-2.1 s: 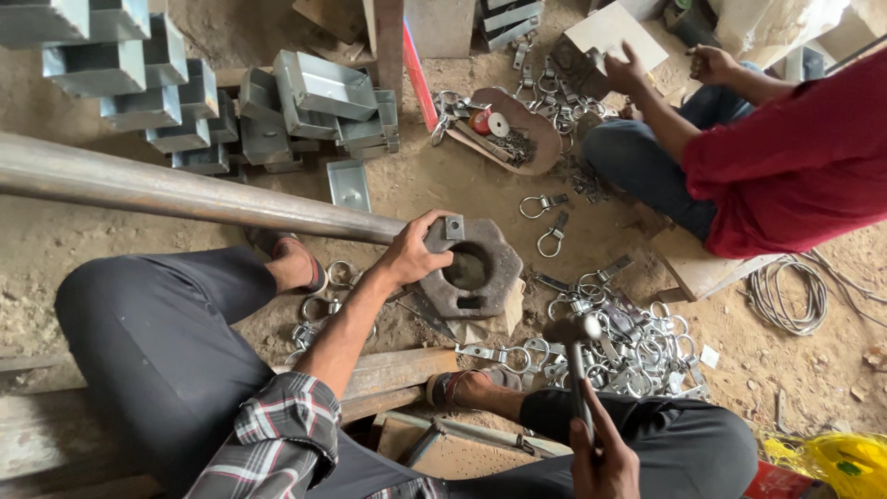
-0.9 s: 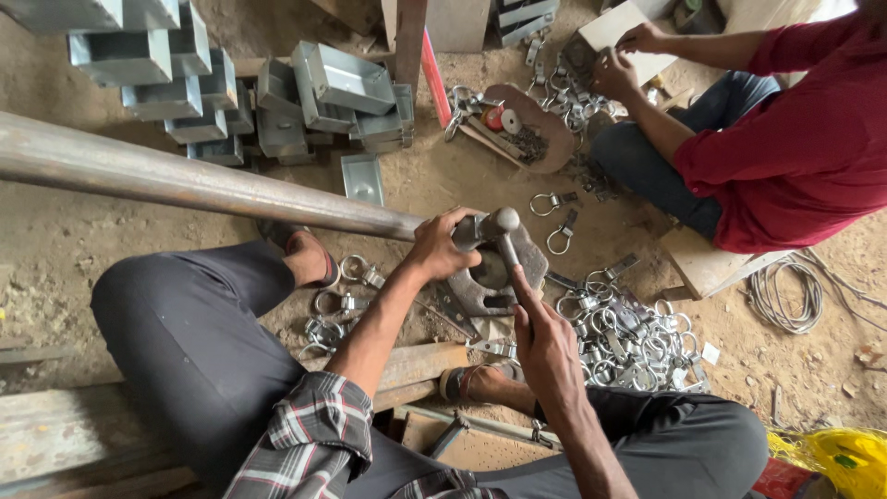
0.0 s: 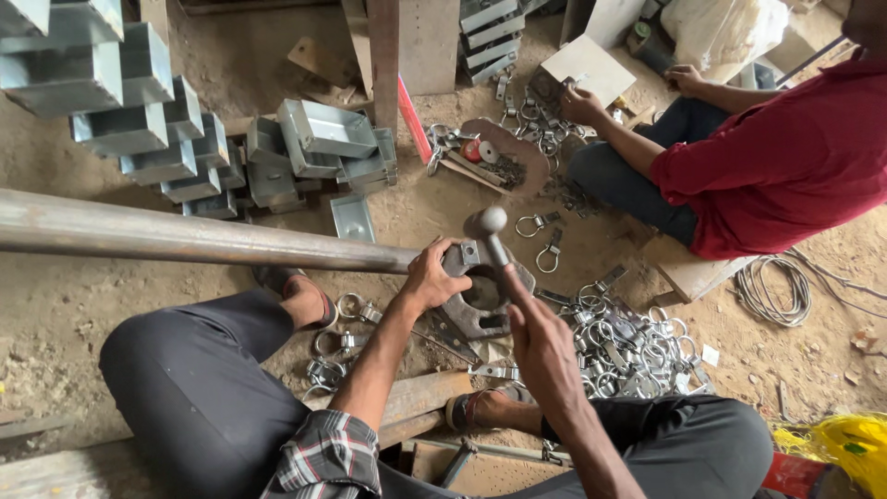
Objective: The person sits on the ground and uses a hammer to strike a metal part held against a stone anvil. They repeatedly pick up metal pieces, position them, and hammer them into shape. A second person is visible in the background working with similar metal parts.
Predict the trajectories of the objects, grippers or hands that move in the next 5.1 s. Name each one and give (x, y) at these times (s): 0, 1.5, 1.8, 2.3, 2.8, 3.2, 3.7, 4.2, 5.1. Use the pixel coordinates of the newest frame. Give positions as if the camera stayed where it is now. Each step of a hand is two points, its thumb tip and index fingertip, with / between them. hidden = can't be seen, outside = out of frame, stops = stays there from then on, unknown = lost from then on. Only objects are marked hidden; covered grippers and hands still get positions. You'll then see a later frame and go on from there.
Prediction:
steel hammer: (499, 255) (510, 331) stops
small bent metal bracket: (467, 254) (482, 275) (492, 287) (523, 319) (545, 342) (556, 347) (550, 354) (554, 348) hidden
left hand: (467, 282)/(462, 243) (463, 286)/(487, 268) (478, 299)/(499, 283) (529, 340)/(521, 307) (540, 378)/(537, 312) (543, 382)/(544, 327) (542, 360)/(540, 351) (544, 351)/(542, 343) (484, 308)/(490, 302)
right hand: (513, 309)/(511, 272) (587, 402)/(569, 374) (586, 390)/(571, 364) (586, 356)/(582, 316) (541, 371)/(540, 327) (548, 374)/(551, 328) (545, 363)/(543, 345) (547, 360)/(550, 337) (576, 275)/(567, 278)

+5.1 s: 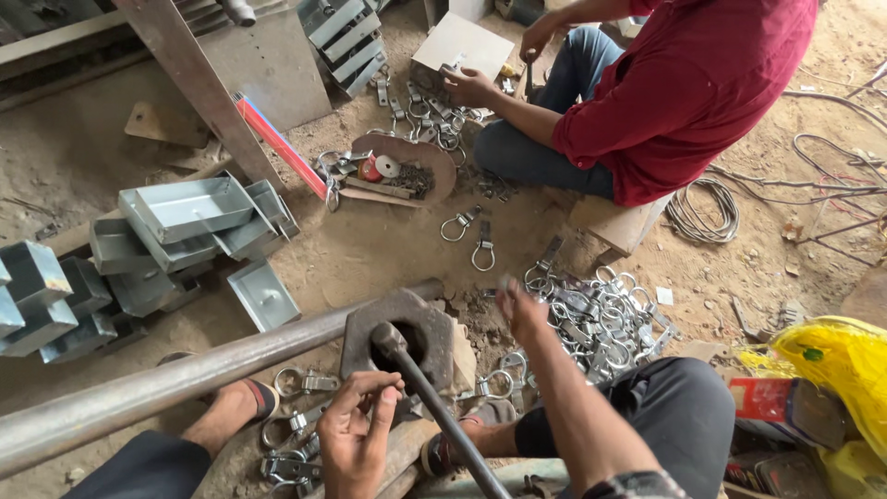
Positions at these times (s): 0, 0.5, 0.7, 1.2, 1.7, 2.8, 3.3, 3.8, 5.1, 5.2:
left hand: (394, 392)/(399, 380) (380, 387)/(386, 373) (362, 344)/(370, 330) (260, 271)/(258, 261) (240, 287)/(236, 281) (444, 344)/(406, 291) (440, 348)/(407, 281) (437, 346)/(408, 278) (452, 318)/(407, 270) (442, 322)/(394, 278)
right hand: (513, 275)/(506, 280) (542, 315)/(526, 324) (597, 334)/(582, 317) outside outside (577, 248)/(567, 253) (525, 303)/(536, 306) (535, 309)/(545, 307) (542, 305)/(541, 311) (537, 322)/(538, 332)

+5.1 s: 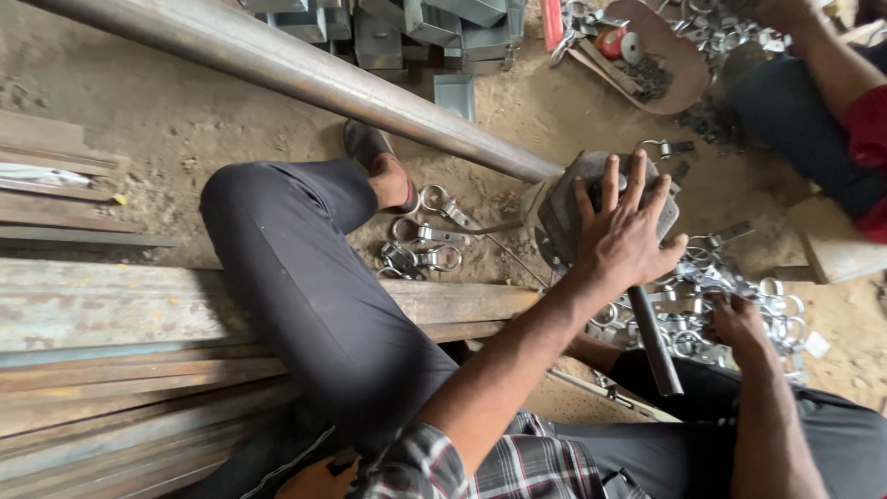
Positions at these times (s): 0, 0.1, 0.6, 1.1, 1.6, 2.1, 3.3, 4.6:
steel hammer: (644, 316) (644, 316) (644, 316) (644, 316) (644, 316) (653, 297) (697, 319) (721, 332)
metal strap with ring: hidden hidden (556, 353) (531, 323) (558, 207) (550, 239) (630, 235) (635, 242)
left hand: (682, 245)/(664, 176) (688, 242)/(663, 175) (541, 308)/(556, 333) (531, 338)/(523, 301) (558, 211)/(553, 192) (548, 245)/(553, 236) (609, 270)/(617, 223) (535, 420)/(514, 372)
right hand: (712, 290)/(702, 294) (700, 300)/(688, 310) (567, 390)/(565, 348) (634, 380)/(635, 357) (685, 251)/(698, 229) (624, 247)/(654, 203) (676, 358)/(692, 316) (685, 369)/(716, 326)

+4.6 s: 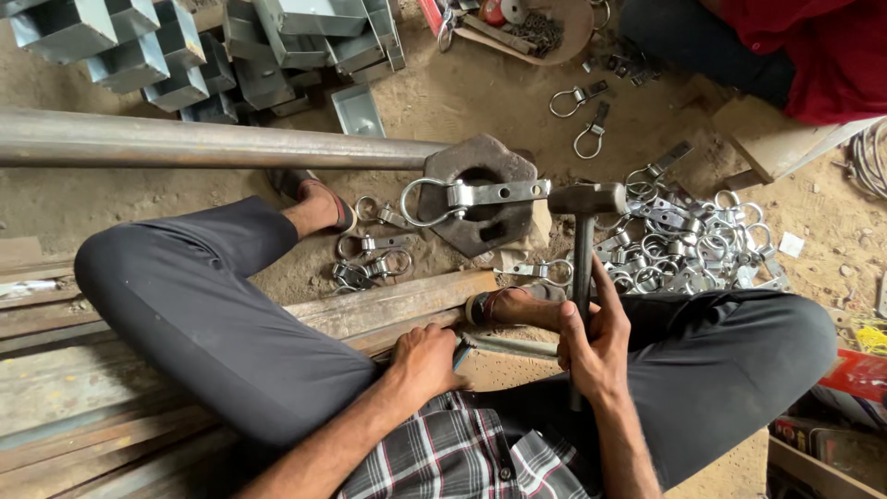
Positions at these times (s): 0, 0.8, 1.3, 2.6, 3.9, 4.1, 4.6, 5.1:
steel hammer: (583, 256) (603, 257) (604, 254) (599, 244) (717, 374) (717, 368) (711, 368) (696, 363)
steel punch: (460, 355) (483, 156) (500, 164) (519, 175) (489, 167) (493, 168) (496, 169) (510, 172)
left hand: (471, 386)/(445, 346) (503, 178)/(492, 152) (518, 181)/(515, 166) (529, 190)/(528, 180) (517, 179)/(516, 170) (520, 181)/(519, 175) (521, 184)/(521, 177) (527, 187)/(527, 182)
right hand: (564, 302)/(594, 252) (579, 306)/(619, 257) (582, 301)/(624, 257) (590, 286)/(582, 284) (704, 415)/(671, 410) (712, 409)/(675, 405) (711, 403)/(671, 404) (691, 402)/(661, 404)

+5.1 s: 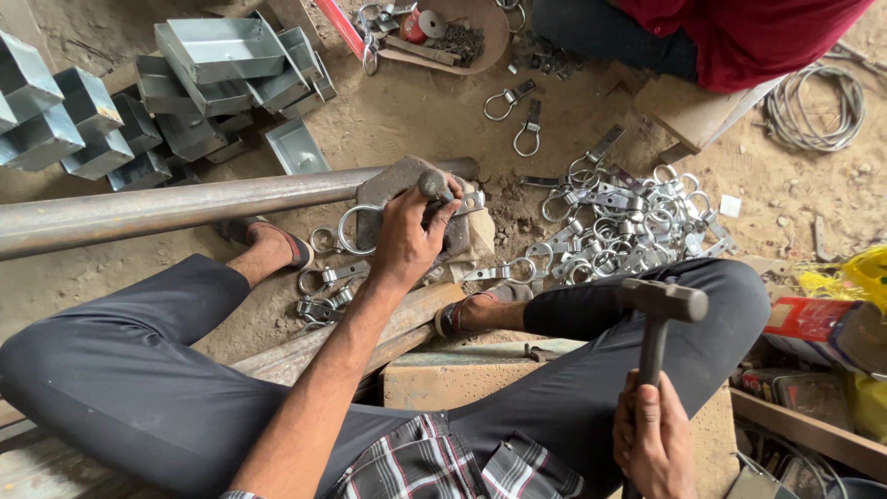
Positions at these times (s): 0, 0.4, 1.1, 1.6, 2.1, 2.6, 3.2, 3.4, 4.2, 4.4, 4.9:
steel hammer: (654, 340) (594, 271) (604, 294) (660, 351) (652, 346) (643, 346) (533, 287) (592, 248) (662, 350) (685, 343) (662, 337)
steel punch: (437, 189) (441, 197) (424, 186) (401, 197) (410, 193) (429, 193) (461, 204) (457, 204) (394, 204) (404, 210) (421, 214)
left hand: (456, 200)/(457, 194) (456, 204)/(462, 192) (442, 193)/(444, 192) (428, 201)/(430, 192) (438, 199)/(438, 192) (449, 203)/(451, 202) (468, 217)/(459, 187) (460, 220)/(459, 196) (420, 209)/(418, 198) (432, 211)/(430, 200) (443, 212)/(446, 206)
right hand: (647, 383)/(622, 388) (579, 333)/(575, 337) (622, 367)/(608, 344) (662, 397)/(630, 408) (656, 393)/(622, 404) (646, 387)/(617, 400) (536, 331)/(542, 345) (572, 328)/(560, 328) (665, 394)/(641, 383) (679, 392)/(647, 399) (668, 375)/(633, 391)

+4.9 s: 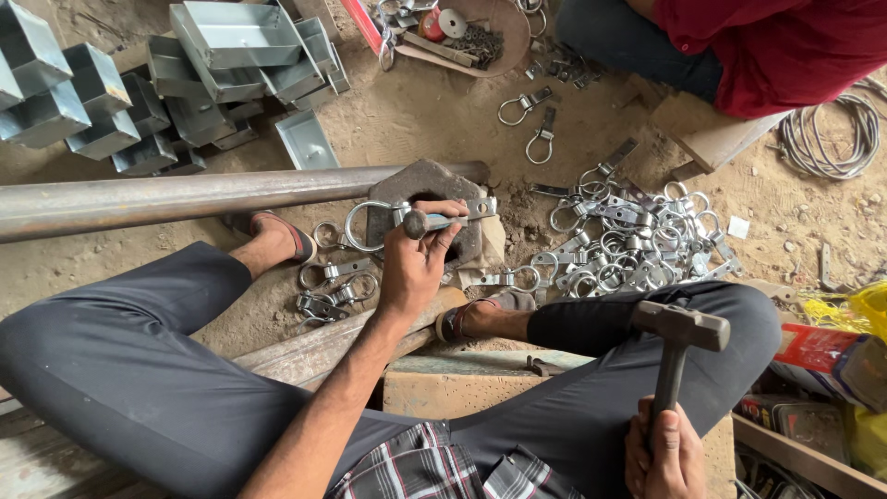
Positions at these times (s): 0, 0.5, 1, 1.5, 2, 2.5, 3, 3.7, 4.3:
steel hammer: (672, 363) (649, 352) (746, 430) (651, 379) (657, 374) (668, 376) (664, 373) (648, 372) (661, 360)
metal strap with ring: (420, 215) (420, 215) (420, 215) (413, 221) (439, 225) (446, 239) (435, 236) (410, 231) (403, 204)
steel punch: (431, 222) (452, 233) (473, 227) (416, 202) (416, 182) (421, 182) (428, 195) (452, 189) (431, 194)
left hand: (455, 222)/(458, 215) (461, 225)/(472, 217) (467, 229)/(475, 210) (437, 205)/(443, 200) (436, 194)/(434, 178) (443, 193)/(442, 181) (451, 207)/(451, 191) (468, 212)/(480, 203) (453, 202)/(461, 199)
right hand: (678, 403)/(639, 417) (640, 392)/(617, 402) (553, 376)/(549, 370) (642, 418)/(630, 409) (655, 418)/(628, 429) (669, 420)/(637, 434) (666, 418)/(636, 434) (649, 415)/(620, 429) (665, 399)/(635, 414)

